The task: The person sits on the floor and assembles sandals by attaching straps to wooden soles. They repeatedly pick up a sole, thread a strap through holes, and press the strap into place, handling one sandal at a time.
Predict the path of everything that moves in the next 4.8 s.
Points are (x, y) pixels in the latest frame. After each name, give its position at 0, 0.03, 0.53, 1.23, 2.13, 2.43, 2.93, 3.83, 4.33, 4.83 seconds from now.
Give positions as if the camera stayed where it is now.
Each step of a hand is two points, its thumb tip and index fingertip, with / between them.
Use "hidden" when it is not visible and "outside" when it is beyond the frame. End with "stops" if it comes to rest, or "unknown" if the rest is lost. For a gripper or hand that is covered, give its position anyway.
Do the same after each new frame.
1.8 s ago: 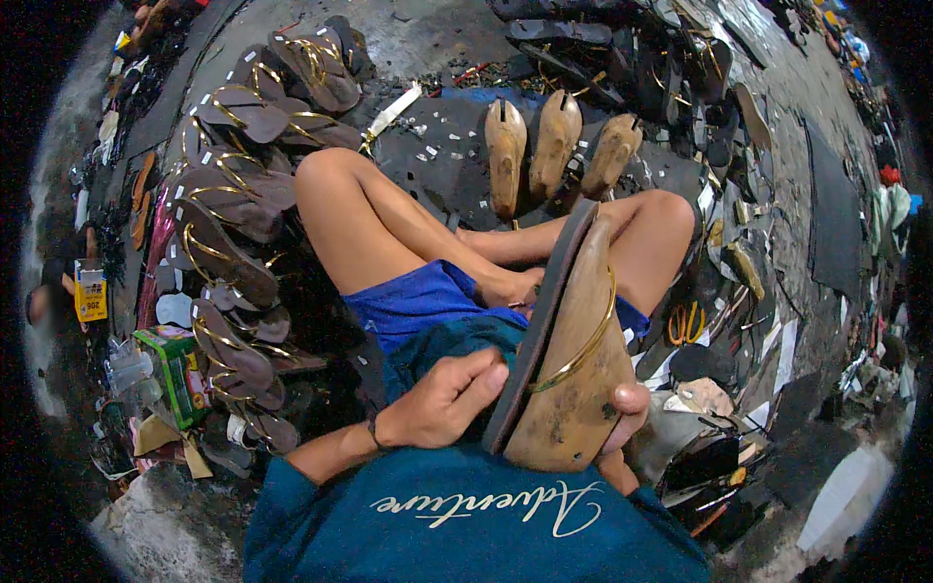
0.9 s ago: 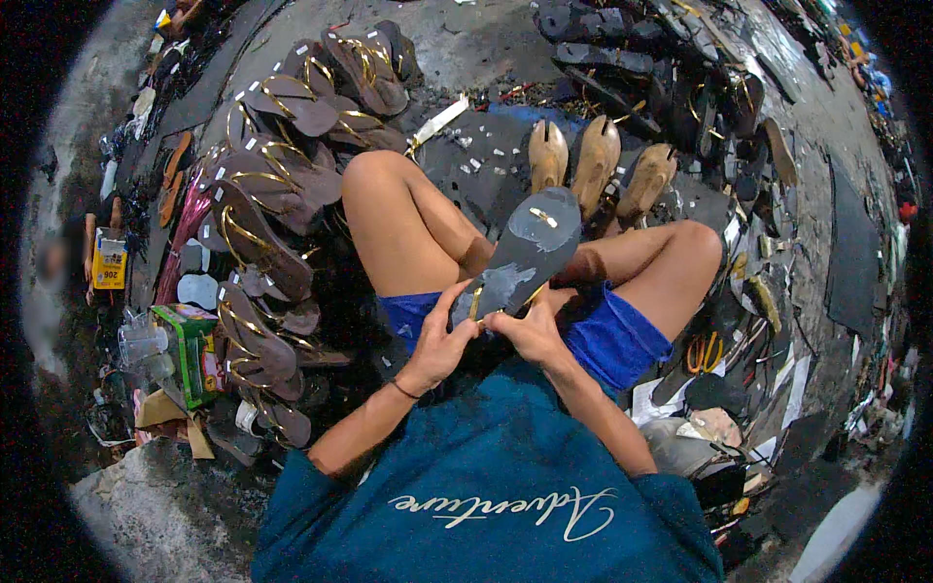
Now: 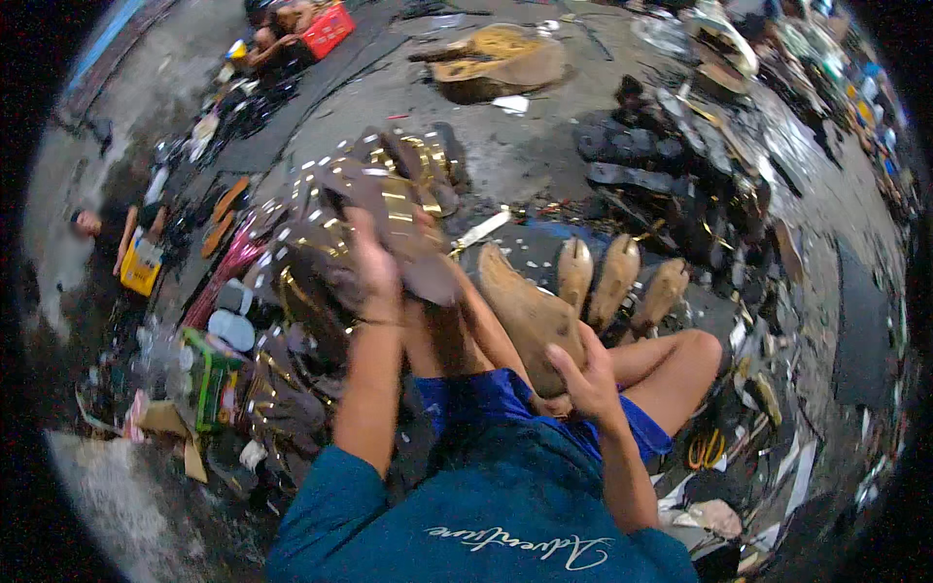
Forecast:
wooden shoe last: (528, 318) (530, 313) (537, 288) (537, 288) (531, 269) (536, 286) (518, 387) (470, 353) (510, 298) (525, 340)
brown sandal with gold strap: (397, 233) (376, 221) (356, 188) stops
brown sandal with gold strap: (634, 213) (634, 213) (634, 213) (516, 411) (487, 377) (492, 371) (471, 315) (447, 343) (489, 293) (502, 324)
left hand: (381, 218)/(394, 212) (351, 208)/(363, 201) (387, 258)/(383, 239) (508, 404)/(522, 366) (488, 376)/(500, 357) (500, 385)/(511, 348) (455, 321)/(489, 315) (425, 346)/(472, 333) (512, 325)/(498, 291) (520, 354)/(516, 318)
right hand: (552, 351)/(566, 318) (547, 342)/(561, 312) (654, 255)/(656, 248) (550, 417)/(551, 364) (516, 312)/(533, 277) (535, 305)/(551, 286) (545, 427)/(553, 390) (481, 392)/(503, 351) (514, 362)/(549, 319) (525, 441)/(558, 371)

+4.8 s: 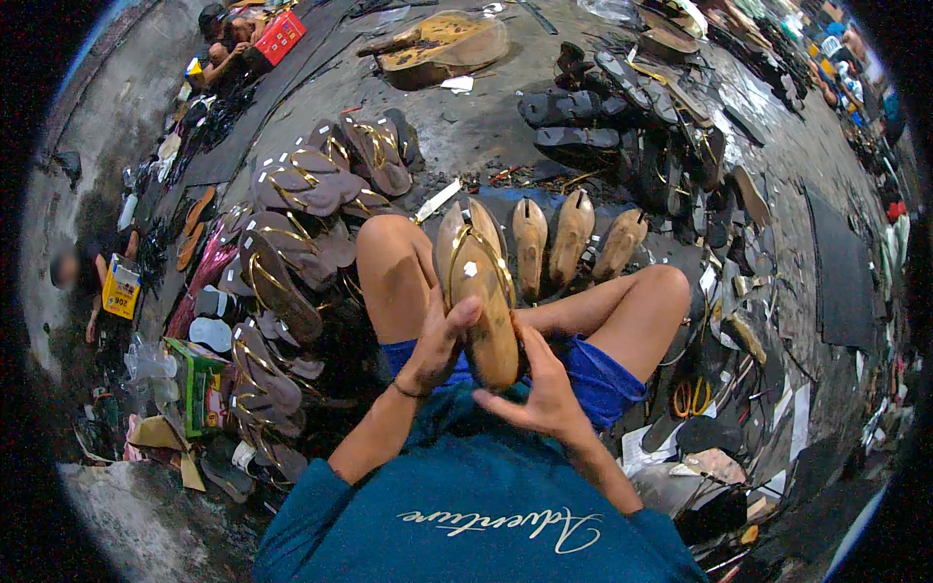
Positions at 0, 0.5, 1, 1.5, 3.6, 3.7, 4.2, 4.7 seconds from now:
wooden shoe last: (478, 291) (471, 395) (496, 325) (583, 393) (474, 251) (469, 255) (487, 200) (487, 200)
brown sandal with gold strap: (459, 284) (521, 362) (437, 270) (543, 359) (431, 239) (421, 232) (480, 303) (375, 214)
left hand: (471, 301)/(471, 275) (401, 501)/(453, 368) (520, 405)/(446, 281) (529, 360)/(518, 330) (402, 228)/(414, 214) (379, 213)/(400, 202) (438, 268)/(500, 257) (377, 220)/(336, 198)
right hand: (490, 394)/(517, 322) (534, 440)/(500, 444) (513, 421)/(528, 349) (611, 413)/(566, 342) (476, 323)/(507, 262) (486, 326)/(510, 273) (520, 242)/(516, 216) (506, 198)/(516, 189)

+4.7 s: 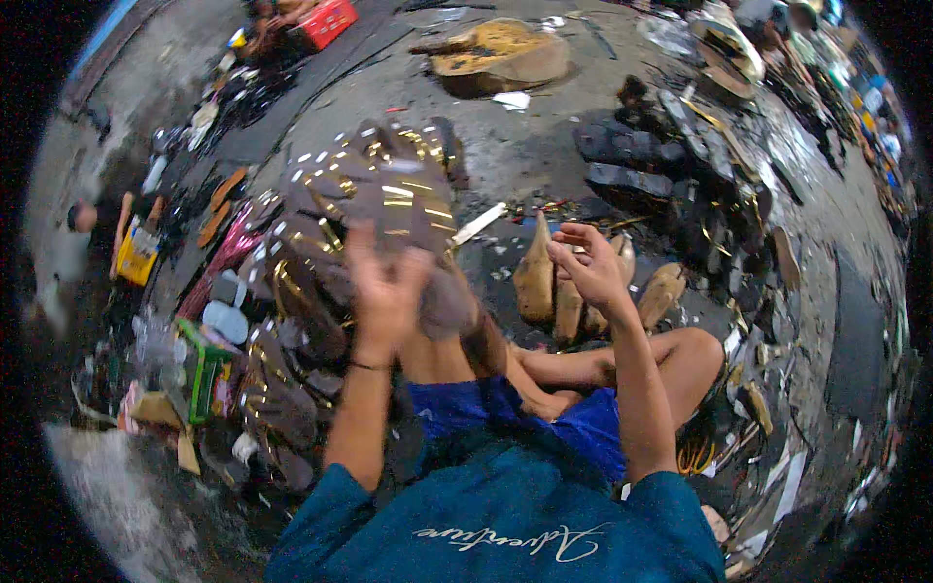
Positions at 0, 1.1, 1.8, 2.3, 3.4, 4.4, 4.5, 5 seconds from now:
wooden shoe last: (535, 274) (535, 274) (535, 274) (535, 263) (502, 390) (517, 318) (519, 324) (508, 430)
brown sandal with gold strap: (415, 248) (316, 225) stops
brown sandal with gold strap: (630, 181) (504, 372) (496, 438) (493, 382) (460, 346) (495, 307) (497, 312) (556, 398)
left hand: (418, 259)/(375, 225) (514, 367)/(522, 320) (489, 455)/(496, 436) (499, 398)/(510, 364) (430, 352)/(480, 336) (532, 335)/(484, 282) (528, 337)/(493, 289) (470, 519)/(489, 392)
right hand: (555, 247)/(565, 235) (556, 398)/(567, 348) (530, 457)/(521, 436) (524, 296)/(539, 264) (514, 447)/(542, 400) (516, 407)/(557, 345) (510, 421)/(553, 353) (553, 462)/(519, 465)

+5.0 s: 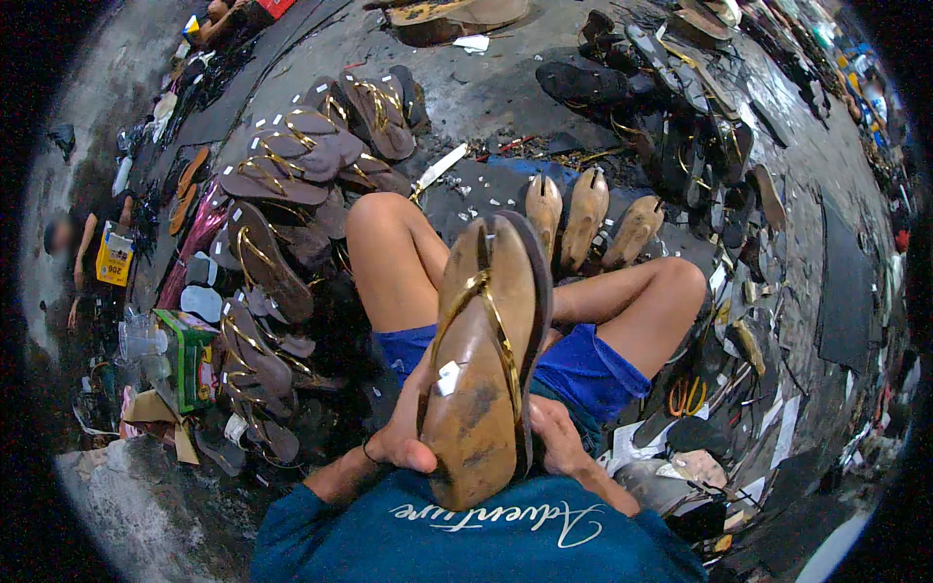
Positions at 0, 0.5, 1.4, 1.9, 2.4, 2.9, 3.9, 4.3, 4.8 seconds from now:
wooden shoe last: (478, 372) (466, 264) (591, 400) (583, 368) (520, 336) (482, 246) (530, 189) stops
brown sandal with gold strap: (531, 335) (417, 239) (560, 380) (567, 312) (505, 316) (442, 238) (274, 250) (249, 303) (249, 303)
brown sandal with gold strap: hidden hidden hidden hidden hidden hidden hidden (639, 139) (571, 189)
left hand: (438, 474)/(455, 332) (514, 398)/(443, 254) (499, 432)/(487, 454) (488, 372)/(505, 324) (458, 365)/(459, 333) (412, 224)/(450, 206) (260, 271)/(245, 247) (244, 285)/(221, 275) (514, 258)/(501, 220)
right hand: (531, 406)/(496, 412) (539, 394)/(535, 302) (621, 460)/(574, 388) (561, 395)/(575, 321) (478, 368)/(515, 313) (493, 316)/(535, 246) (575, 172)/(591, 156) (619, 160)/(626, 153) (572, 268)/(556, 243)

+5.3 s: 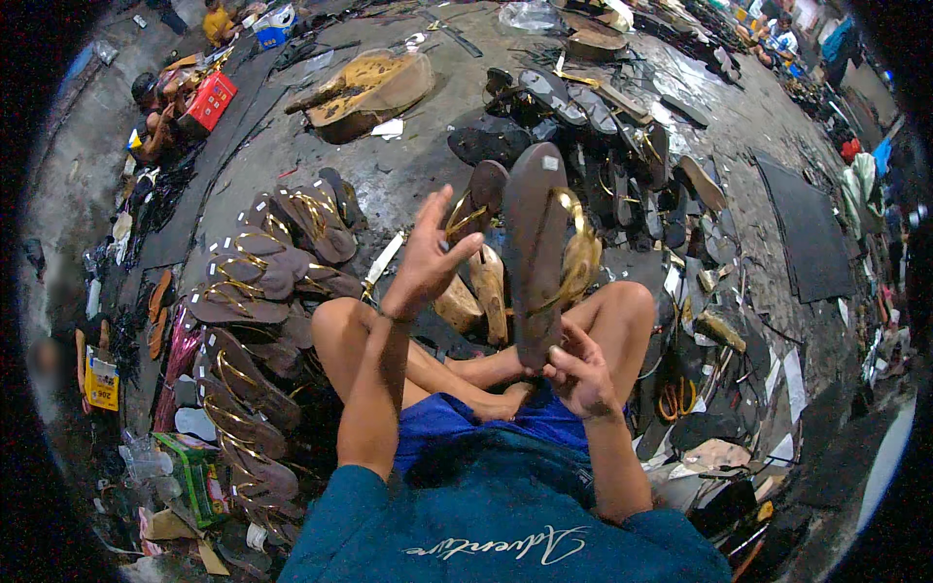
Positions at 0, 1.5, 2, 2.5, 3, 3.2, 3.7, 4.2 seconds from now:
wooden shoe last: (456, 303) (452, 271) (457, 403) (417, 376) (424, 333) (423, 348) (440, 439) (493, 389)
brown sandal with gold strap: (539, 255) (455, 405) (406, 340) (395, 366) (410, 326) (407, 341) (496, 397) (464, 363)
left hand: (469, 241)/(465, 206) (458, 414)/(463, 383) (383, 356)/(424, 336) (381, 371)/(419, 351) (427, 335)/(406, 303) (426, 344)/(404, 313) (396, 515)/(421, 401) (520, 473)/(422, 339)
right hand: (554, 352)/(545, 322) (453, 303)/(463, 262) (494, 449)/(497, 404) (438, 413)/(450, 370) (450, 405)/(468, 329) (455, 437)/(471, 362) (508, 458)/(480, 468) (523, 450)/(479, 410)

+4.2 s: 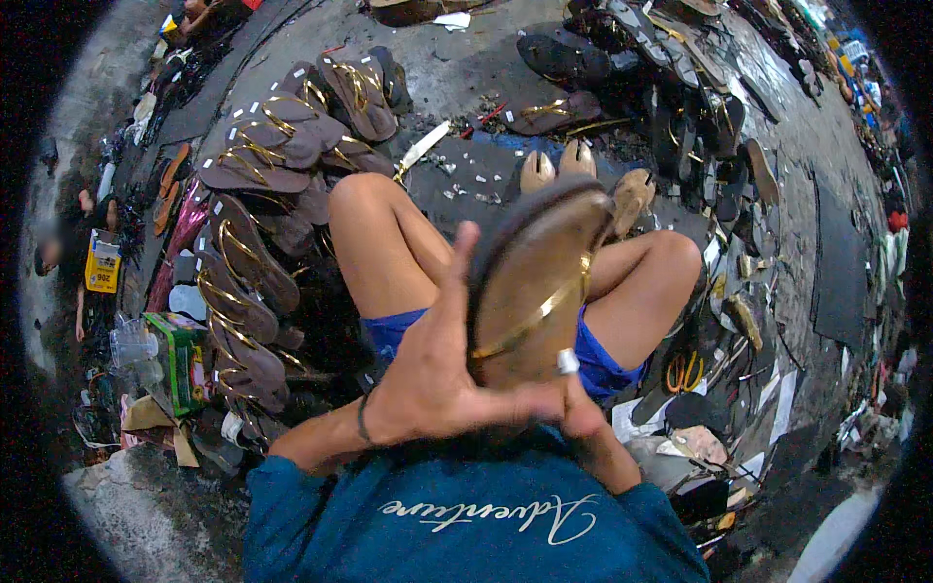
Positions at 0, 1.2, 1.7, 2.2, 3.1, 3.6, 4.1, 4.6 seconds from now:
wooden shoe last: (536, 306) (554, 331) (491, 266) (483, 191) (483, 191) (483, 191) (483, 183) (487, 330)
brown sandal with gold strap: (496, 270) (528, 298) (283, 235) (251, 250) stops
brown sandal with gold strap: (554, 112) (554, 112) (554, 112) (557, 114) (461, 348) (441, 345) (457, 314) (420, 232)
left hand: (548, 413)/(468, 228) (471, 320)/(508, 333) (222, 231)/(239, 205) (295, 253)/(290, 234) (462, 405)/(474, 351) (447, 411)/(447, 385) (469, 345)/(485, 300) (410, 236)/(456, 229)
right hand: (547, 384)/(501, 326) (562, 385)/(533, 318) (506, 296)/(515, 255) (528, 124)/(526, 113) (522, 405)/(491, 349) (504, 415)/(479, 378) (481, 208)/(503, 176) (519, 377)/(525, 335)

